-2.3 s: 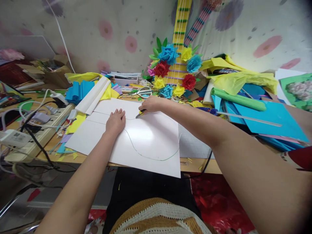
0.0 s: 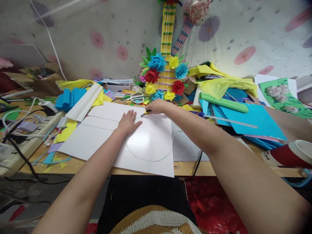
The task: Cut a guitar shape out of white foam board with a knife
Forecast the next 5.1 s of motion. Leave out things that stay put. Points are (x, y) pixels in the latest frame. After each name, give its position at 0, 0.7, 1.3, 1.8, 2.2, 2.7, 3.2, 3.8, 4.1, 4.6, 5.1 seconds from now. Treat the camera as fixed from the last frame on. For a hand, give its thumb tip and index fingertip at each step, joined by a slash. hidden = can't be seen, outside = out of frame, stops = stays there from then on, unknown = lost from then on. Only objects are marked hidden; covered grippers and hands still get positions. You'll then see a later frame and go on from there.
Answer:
yellow and black utility knife: (146, 113) (147, 112) (146, 113) (147, 112) (147, 112) (150, 112) (151, 113) (156, 114) (158, 115) (161, 116) (164, 118)
right hand: (149, 114)/(148, 112) (148, 113)/(148, 111) (148, 115)/(148, 113) (149, 114)/(148, 112) (150, 114)/(148, 112) (153, 114)/(152, 112) (153, 115)/(153, 113) (157, 116)/(158, 114) (159, 117)/(160, 116) (163, 119)/(164, 118) (165, 121)/(166, 119)

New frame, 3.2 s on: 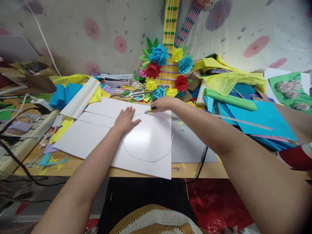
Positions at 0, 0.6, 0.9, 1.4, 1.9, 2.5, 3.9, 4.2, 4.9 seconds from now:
white foam board with guitar outline: (120, 135) (120, 135) (120, 135) (119, 134) (119, 134) (119, 134) (117, 128) stops
yellow and black utility knife: (152, 110) (157, 112) (159, 113) (162, 115) (166, 116) (171, 120) (169, 116) (171, 118) (187, 137)
right hand: (154, 113)/(154, 110) (158, 114)/(159, 112) (160, 115)/(161, 113) (164, 117)/(165, 116) (166, 119)/(167, 117) (170, 124)/(171, 122) (167, 119)/(168, 116) (169, 121)/(170, 118) (172, 127)/(175, 127)

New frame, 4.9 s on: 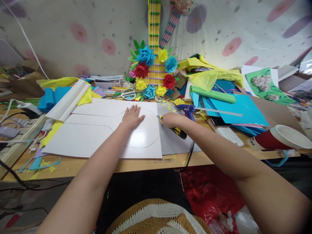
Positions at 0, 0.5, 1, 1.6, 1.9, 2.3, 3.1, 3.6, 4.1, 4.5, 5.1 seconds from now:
white foam board with guitar outline: (110, 128) (109, 128) (108, 133) (112, 140) (112, 139) (110, 146) (111, 146) (109, 146) (111, 146) (110, 144) (114, 112)
curved white foam board offcut: hidden hidden hidden hidden hidden (118, 107) (127, 105) (135, 87) (125, 80) (119, 97) (121, 98)
right hand: (162, 123)/(166, 123) (165, 127)/(168, 126) (159, 112)/(164, 107) (142, 106)/(147, 108) (142, 105)/(147, 107) (144, 101)/(148, 104) (156, 97)/(163, 101) (174, 94)/(177, 104) (151, 90)/(153, 93) (149, 103)/(150, 105) (162, 99)/(160, 99)

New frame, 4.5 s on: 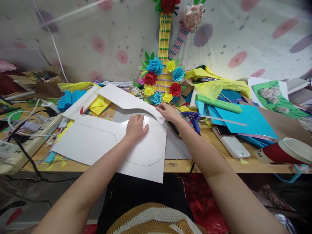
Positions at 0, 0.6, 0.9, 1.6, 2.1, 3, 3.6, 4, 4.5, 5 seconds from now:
white foam board with guitar outline: (117, 144) (124, 114) (129, 97) (126, 95) (129, 73) (110, 97) (108, 131) (107, 129) (107, 132) (107, 132)
yellow and black utility knife: (176, 130) (176, 130) (176, 130) (176, 130) (176, 130) (176, 130) (176, 130) (179, 126) (167, 127) (166, 131)
left hand: (147, 125)/(144, 118) (144, 109)/(144, 100) (145, 122)/(143, 111) (149, 128)/(146, 132) (144, 123)/(143, 126) (150, 131)/(147, 135) (149, 134)/(148, 125) (149, 128)/(147, 121) stops
right hand: (156, 108)/(157, 110) (168, 105)/(167, 105) (154, 112)/(158, 111) (150, 113)/(154, 113) (149, 112)/(155, 111) (153, 112)/(154, 111) (165, 118)/(167, 114) (176, 124)/(178, 122) (159, 122)/(157, 117) (162, 125)/(159, 122)

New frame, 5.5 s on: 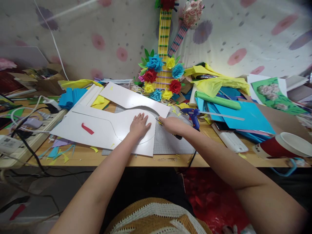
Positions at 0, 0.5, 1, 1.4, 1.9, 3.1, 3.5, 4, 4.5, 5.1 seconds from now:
white foam board with guitar outline: (108, 128) (106, 128) (105, 132) (105, 131) (105, 130) (131, 74) (130, 81) (135, 82) (130, 76) (79, 52)
yellow and black utility knife: (169, 129) (178, 115) (176, 120) (176, 120) (176, 120) (176, 120) (176, 123) (174, 111) (163, 110) (150, 112)
curved white foam board offcut: (132, 99) (132, 99) (132, 99) (132, 99) (132, 99) (132, 99) (132, 99) (157, 102) (144, 120) (126, 93)
left hand: (150, 123)/(147, 116) (148, 124)/(146, 118) (144, 124)/(144, 119) (145, 124)/(144, 119) (141, 120)/(142, 112) (133, 117)/(134, 118) (124, 118)/(125, 119) (125, 119)/(125, 121) (121, 115)/(122, 117) (105, 114)/(108, 114)
right hand: (164, 124)/(160, 120) (175, 119)/(174, 111) (155, 119)/(153, 119) (158, 113)/(155, 114) (146, 112)/(148, 113) (136, 115)/(142, 109) (168, 117)/(173, 112) (172, 116)/(175, 109) (157, 115)/(163, 111) (148, 119)/(154, 114)

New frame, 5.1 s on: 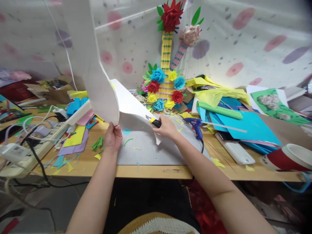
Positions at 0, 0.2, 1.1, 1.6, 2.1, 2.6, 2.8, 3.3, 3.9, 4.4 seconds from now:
white foam board with guitar outline: (93, 68) (85, 71) (155, 94) (146, 94) (139, 89) (141, 87) (141, 88) (143, 88) (146, 91) (147, 92)
yellow and black utility knife: (156, 122) (144, 114) (170, 122) (166, 119) (151, 131) (151, 129) (152, 128) (152, 128) (153, 128) (158, 124)
curved white foam board offcut: (132, 104) (123, 99) (108, 93) stops
left hand: (111, 123)/(114, 123) (112, 124)/(115, 123) (139, 126)/(138, 130) (145, 130)/(147, 117) (136, 130)/(137, 115) (138, 129)/(138, 115) (139, 129)/(138, 115) (139, 129)/(140, 116) (139, 130)/(142, 117) (138, 132)/(142, 118)
right hand: (153, 129)/(158, 123) (141, 119)/(146, 113) (167, 111)/(167, 113) (157, 114)/(160, 115) (148, 133)/(147, 130) (147, 131)/(147, 128) (148, 129)/(148, 127) (148, 130)/(148, 127) (151, 129)/(150, 127) (155, 126)/(155, 125)

